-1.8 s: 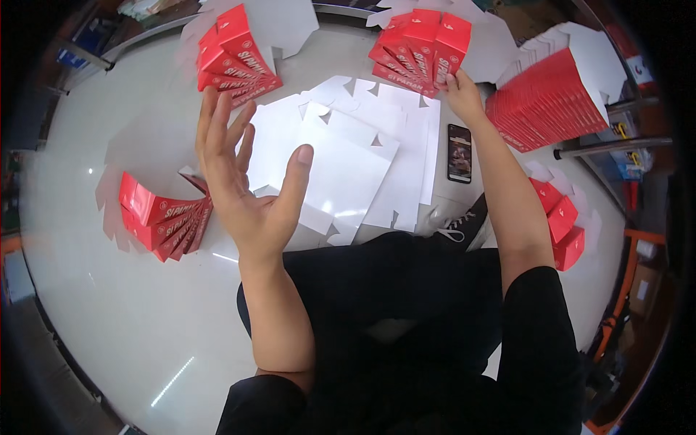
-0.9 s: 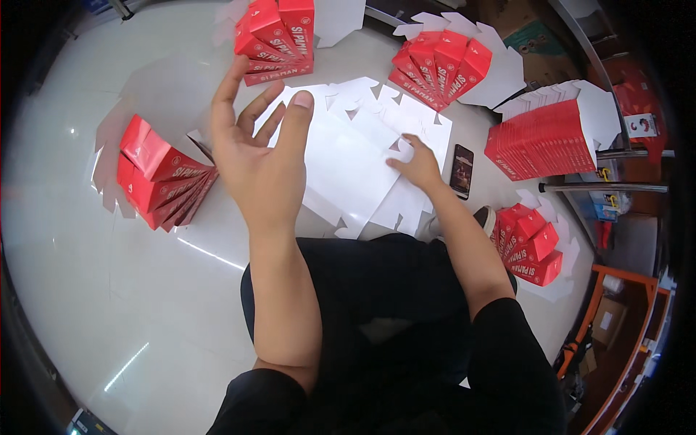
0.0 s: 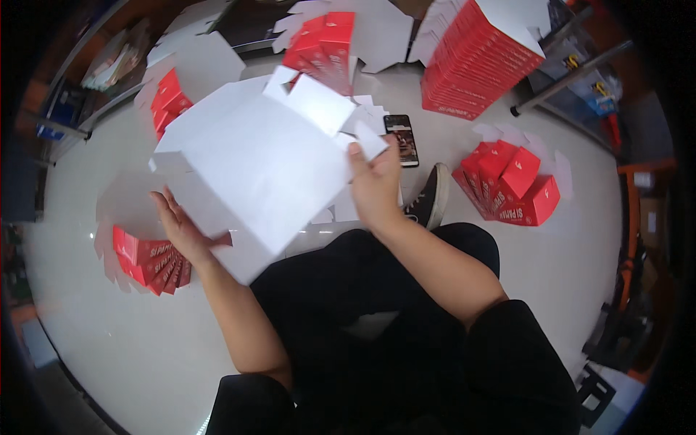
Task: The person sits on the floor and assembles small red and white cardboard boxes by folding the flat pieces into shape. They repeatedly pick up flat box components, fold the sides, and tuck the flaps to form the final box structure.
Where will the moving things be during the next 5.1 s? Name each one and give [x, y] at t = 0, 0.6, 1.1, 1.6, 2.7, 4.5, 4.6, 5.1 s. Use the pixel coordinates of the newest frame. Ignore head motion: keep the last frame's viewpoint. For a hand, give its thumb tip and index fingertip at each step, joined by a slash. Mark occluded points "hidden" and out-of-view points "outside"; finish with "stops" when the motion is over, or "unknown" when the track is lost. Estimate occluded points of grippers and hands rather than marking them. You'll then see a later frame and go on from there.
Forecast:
red and white cardboard box: [261, 163] [280, 163] [304, 174] [328, 157] [257, 132] [314, 160] [310, 169] [307, 187]
left hand: [150, 194]/[175, 170] [286, 198]/[271, 177] [277, 217]/[271, 160] [286, 199]/[260, 143] [228, 181]/[200, 168] [310, 215]/[265, 148] [294, 203]/[263, 161] [289, 204]/[272, 157]
right hand: [353, 144]/[366, 131] [323, 133]/[320, 120] [311, 157]/[314, 146] [298, 173]/[306, 162] [295, 195]/[300, 190] [328, 144]/[305, 141] [323, 161]/[299, 154] [313, 168]/[314, 167]

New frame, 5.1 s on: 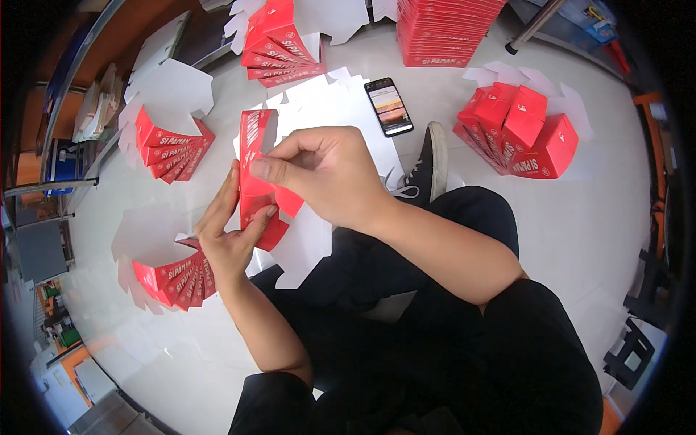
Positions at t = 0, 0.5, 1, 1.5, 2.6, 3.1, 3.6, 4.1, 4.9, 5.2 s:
red and white cardboard box: [270, 190] [264, 189] [267, 194] [257, 186] [271, 193] [228, 183] [265, 160] [272, 166] [226, 155] [220, 195]
left hand: [267, 207]/[236, 168] [254, 198]/[225, 165] [267, 204]/[228, 167] [249, 208]/[211, 179] [259, 215]/[230, 171] [198, 200]/[172, 197] [248, 198]/[210, 166] [263, 205]/[240, 164] [167, 207]/[148, 206] [210, 220]/[179, 219]
right hand: [260, 175]/[265, 172] [266, 165]/[267, 166] [264, 176]/[260, 157] [260, 196]/[272, 160] [260, 212]/[259, 195] [279, 239]/[285, 231] [281, 206]/[292, 205] [277, 215]/[292, 200] [292, 206]/[287, 201] [291, 221]/[291, 218]

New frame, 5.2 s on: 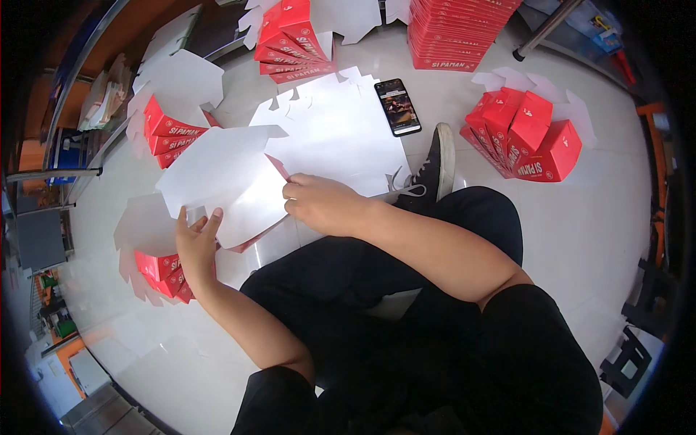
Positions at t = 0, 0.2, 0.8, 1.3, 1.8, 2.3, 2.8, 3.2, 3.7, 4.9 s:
red and white cardboard box: [231, 185] [235, 189] [211, 244] stops
stack of flat box blanks: [328, 130] [328, 130] [328, 130] [311, 145] [316, 143] [311, 150] [316, 145] [301, 115] [298, 125] [307, 116]
black smartphone: [398, 107] [398, 107] [398, 107] [400, 107] [406, 101] [420, 95] stops
left hand: [218, 210]/[185, 209] [224, 213]/[198, 221] [335, 188]/[313, 164] [299, 173]/[271, 171] [296, 173]/[268, 171] [286, 177]/[250, 185] [287, 177]/[250, 189] [245, 148]/[220, 142] [237, 152]/[200, 155] [245, 156]/[223, 157]
right hand: [300, 215]/[299, 211] [302, 209]/[294, 204] [354, 146]/[359, 126] [368, 141]/[386, 116] [370, 130]/[386, 108] [363, 129]/[383, 114] [364, 124]/[372, 114] [376, 121]/[381, 93] [361, 109]/[367, 90] [375, 111]/[392, 94]

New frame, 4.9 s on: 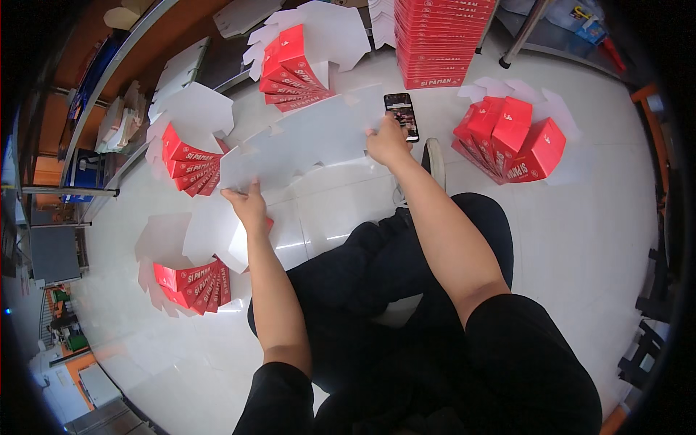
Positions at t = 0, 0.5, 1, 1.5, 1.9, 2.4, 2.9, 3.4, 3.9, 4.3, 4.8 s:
stack of flat box blanks: [304, 141] [274, 147] [271, 167] [267, 166] [281, 163] [290, 159] [301, 185] [298, 174] [275, 153] [299, 172] [270, 148]
left hand: [255, 179]/[235, 180] [200, 223]/[184, 206] [209, 241]/[208, 205] [203, 230]/[204, 199] [211, 223]/[213, 200] [242, 195]/[229, 184] [249, 193]/[255, 177] [231, 185]/[235, 175] [227, 191]/[209, 175] [226, 200]/[219, 190] [195, 200]/[209, 190]
right hand: [369, 133]/[384, 116] [352, 141]/[339, 123] [332, 136]/[323, 129] [327, 121]/[328, 131] [351, 97]/[346, 118] [342, 106]/[312, 114] [298, 149]/[328, 138] [316, 125]/[324, 128] [322, 127]/[323, 152] [333, 143]/[339, 123] [340, 132]/[333, 116]

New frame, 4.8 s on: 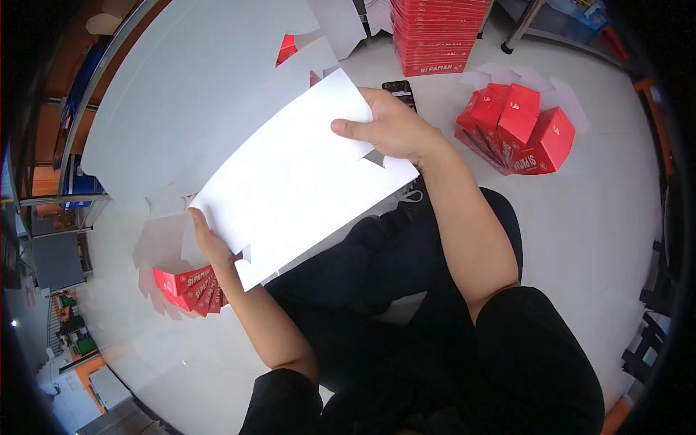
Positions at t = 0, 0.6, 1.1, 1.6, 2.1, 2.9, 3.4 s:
stack of flat box blanks: [261, 147] [251, 151] [237, 149] [236, 154] [248, 154] [245, 151] [247, 127]
left hand: [187, 205]/[203, 192] [200, 195]/[211, 189] [209, 193]/[216, 186] [202, 200]/[209, 191] [206, 195]/[218, 191] [253, 196]/[240, 188] [244, 189]/[246, 175]
right hand: [334, 126]/[326, 109] [333, 149]/[332, 130] [316, 149]/[320, 141] [309, 159]/[311, 149] [300, 141]/[303, 146] [289, 217]/[282, 166] [300, 186]/[303, 137]

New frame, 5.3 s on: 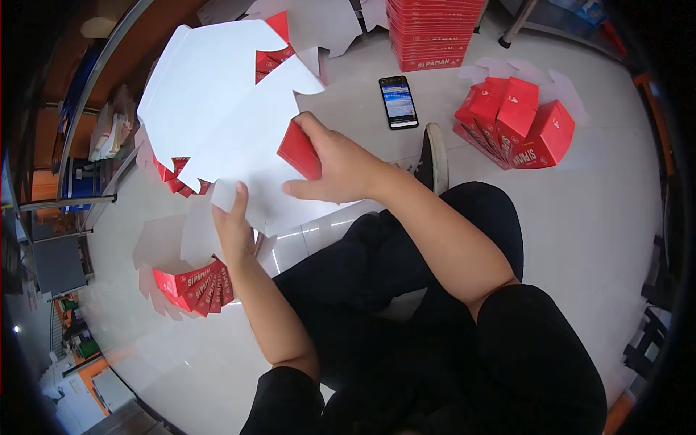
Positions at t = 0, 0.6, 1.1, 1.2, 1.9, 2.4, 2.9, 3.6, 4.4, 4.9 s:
stack of flat box blanks: [239, 130] [243, 134] [242, 139] [238, 138] [232, 134] [215, 186] [211, 218] [271, 175] [306, 100] [307, 120]
left hand: [223, 186]/[229, 178] [230, 199]/[173, 193] [263, 203]/[195, 189] [251, 204]/[183, 192] [207, 198]/[197, 184] [215, 197]/[210, 198] [204, 214]/[208, 212] [229, 191]/[229, 193] [243, 176]/[252, 159] [266, 184]/[260, 165]
right hand: [292, 184]/[293, 131] [313, 122]/[324, 113] [307, 119]/[306, 120] [309, 128]/[310, 124] [290, 173]/[288, 136] [289, 229]/[265, 181] [286, 239]/[255, 195] [323, 180]/[306, 137] [393, 82]/[368, 75] [368, 91]/[344, 72]

